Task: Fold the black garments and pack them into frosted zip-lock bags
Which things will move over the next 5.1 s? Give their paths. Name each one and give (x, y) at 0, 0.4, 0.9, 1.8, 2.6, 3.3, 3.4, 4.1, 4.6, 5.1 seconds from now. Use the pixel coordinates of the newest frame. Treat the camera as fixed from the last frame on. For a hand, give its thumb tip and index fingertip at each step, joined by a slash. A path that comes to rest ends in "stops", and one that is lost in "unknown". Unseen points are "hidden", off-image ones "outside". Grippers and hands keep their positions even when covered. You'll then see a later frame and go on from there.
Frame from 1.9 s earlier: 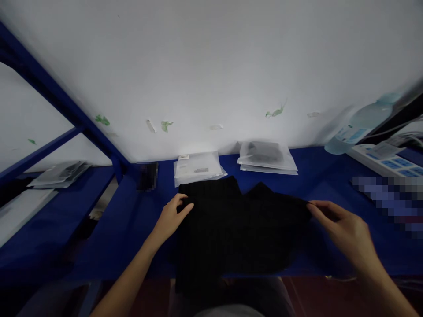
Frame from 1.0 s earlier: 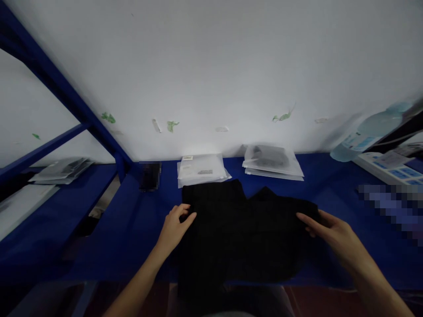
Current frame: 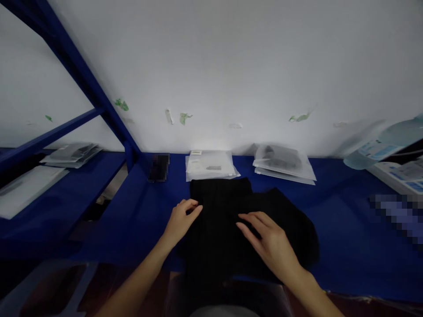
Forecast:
black garment: (228, 217) (240, 217) (249, 219) (231, 212) (230, 217) (236, 215) (236, 214) (238, 213) (234, 212) (247, 210)
frosted zip-lock bag: (210, 164) (210, 164) (210, 164) (210, 164) (210, 164) (212, 164) (212, 163) (215, 172) (210, 175) (217, 184)
left hand: (200, 205)/(201, 207) (200, 206)/(201, 207) (213, 205)/(213, 208) (213, 204)/(215, 215) (207, 205)/(210, 210) (200, 171)/(201, 171) (198, 169)/(200, 170) (202, 188)/(204, 190) (206, 194)/(207, 198) (213, 213)/(219, 210)
right hand: (244, 224)/(241, 215) (271, 220)/(276, 221) (282, 217)/(288, 219) (238, 219)/(238, 207) (246, 232)/(243, 222) (255, 246)/(253, 238) (255, 245)/(253, 237) (258, 237)/(258, 226) (236, 221)/(241, 219) (262, 220)/(268, 217)

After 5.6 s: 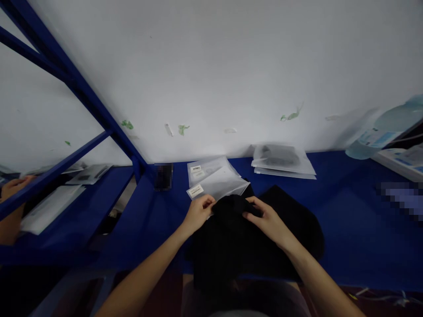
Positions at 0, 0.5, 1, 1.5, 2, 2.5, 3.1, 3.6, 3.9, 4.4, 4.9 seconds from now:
black garment: (233, 209) (230, 201) (232, 196) (220, 187) (216, 187) (215, 190) (217, 195) (219, 198) (222, 198) (223, 202) (222, 203)
frosted zip-lock bag: (218, 186) (218, 183) (216, 183) (214, 182) (214, 189) (213, 191) (215, 196) (218, 198) (221, 198) (221, 202) (221, 204)
left hand: (216, 204)/(216, 207) (213, 203)/(217, 205) (217, 204)/(221, 207) (219, 203)/(224, 205) (212, 216)/(210, 223) (217, 217)/(213, 224) (210, 219)/(207, 226) (208, 220)/(205, 226) (206, 221)/(203, 227) (203, 225)/(199, 230) (202, 227)/(198, 232)
right hand: (245, 211)/(242, 206) (236, 200)/(240, 205) (247, 202)/(246, 199) (229, 196)/(225, 194) (225, 211)/(225, 215) (213, 216)/(218, 224) (221, 207)/(227, 215) (229, 201)/(233, 210) (235, 199)/(239, 207) (245, 196)/(248, 206) (247, 196)/(251, 205)

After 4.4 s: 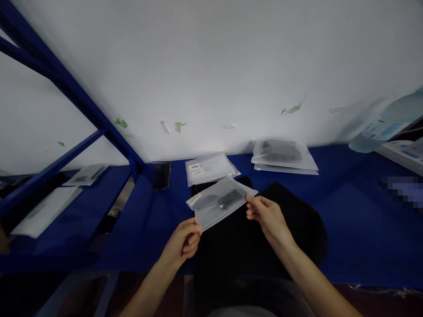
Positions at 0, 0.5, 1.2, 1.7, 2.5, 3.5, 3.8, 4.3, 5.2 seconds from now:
black garment: (222, 201) (222, 202) (225, 201) (293, 142) (281, 143) stops
black garment: (246, 240) (246, 240) (246, 240) (246, 240) (246, 240) (252, 233) (251, 233) (250, 233) (250, 229)
frosted zip-lock bag: (221, 202) (220, 203) (224, 203) (293, 143) (281, 143) stops
left hand: (202, 226)/(199, 231) (201, 227)/(197, 232) (209, 227)/(206, 236) (201, 225)/(202, 235) (201, 203)/(201, 201) (221, 229)/(234, 230) (217, 229)/(227, 219) (207, 283)/(214, 255) (195, 210)/(192, 217)
right hand: (245, 195)/(248, 204) (247, 195)/(252, 203) (241, 196)/(239, 198) (301, 144)/(306, 151) (285, 167)/(287, 171) (297, 219)/(291, 216) (277, 219)/(266, 206) (311, 256)/(301, 238) (310, 210)/(303, 207)

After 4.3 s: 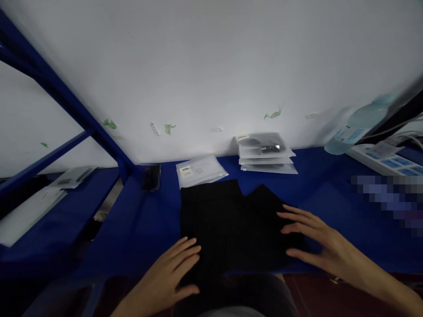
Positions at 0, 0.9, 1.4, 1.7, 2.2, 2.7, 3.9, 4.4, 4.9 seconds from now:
black garment: (235, 231) (235, 226) (235, 219) (236, 220) (244, 215) (228, 217) (216, 216) (220, 217) (224, 216)
left hand: (192, 281)/(200, 254) (182, 209)/(178, 217) (185, 209)/(185, 200) (186, 210)/(184, 208) (193, 209)/(195, 211) (196, 220)/(197, 221) (206, 217)/(206, 220) (184, 190)/(187, 188) (202, 182)/(200, 178)
right hand: (288, 249)/(280, 232) (287, 206)/(282, 204) (286, 207)/(289, 199) (293, 210)/(295, 206) (301, 201)/(301, 201) (257, 199)/(257, 193) (217, 228)/(216, 217) (225, 233)/(222, 222) (230, 226)/(242, 224)

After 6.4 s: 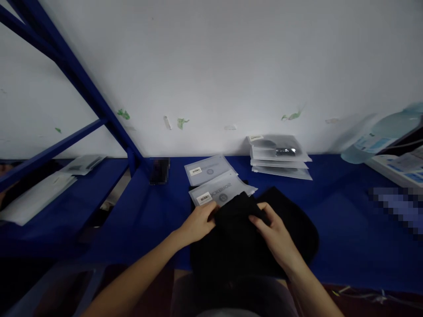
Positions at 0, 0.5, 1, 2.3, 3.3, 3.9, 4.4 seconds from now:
black garment: (239, 216) (235, 213) (234, 202) (218, 192) (213, 199) (219, 194) (219, 192)
frosted zip-lock bag: (221, 191) (223, 189) (219, 188) (219, 194) (212, 200) (220, 195) (221, 194)
left hand: (217, 216)/(220, 218) (217, 212)/(220, 216) (221, 213)/(225, 217) (218, 217)/(222, 222) (244, 209)/(242, 210) (191, 218)/(197, 215) (197, 220)/(200, 217)
right hand: (251, 214)/(258, 216) (242, 215)/(244, 211) (251, 202)/(251, 199) (237, 212)/(231, 209) (250, 207)/(247, 206) (254, 203)/(252, 202) (244, 195)/(237, 200)

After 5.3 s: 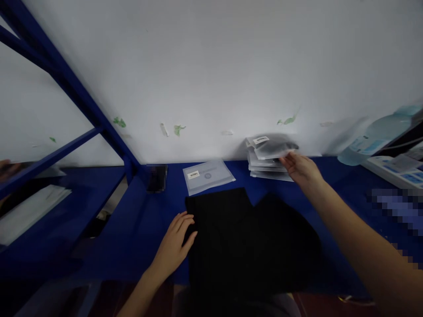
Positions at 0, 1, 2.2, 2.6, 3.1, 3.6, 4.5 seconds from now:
black garment: (245, 243) (244, 240) (247, 248) (247, 248) (247, 249) (242, 226) (246, 226)
left hand: (194, 231)/(197, 224) (193, 215)/(196, 211) (213, 246)/(222, 242) (198, 308)/(207, 259) (179, 284)/(198, 273) (188, 220)/(184, 231) (195, 218)/(193, 219)

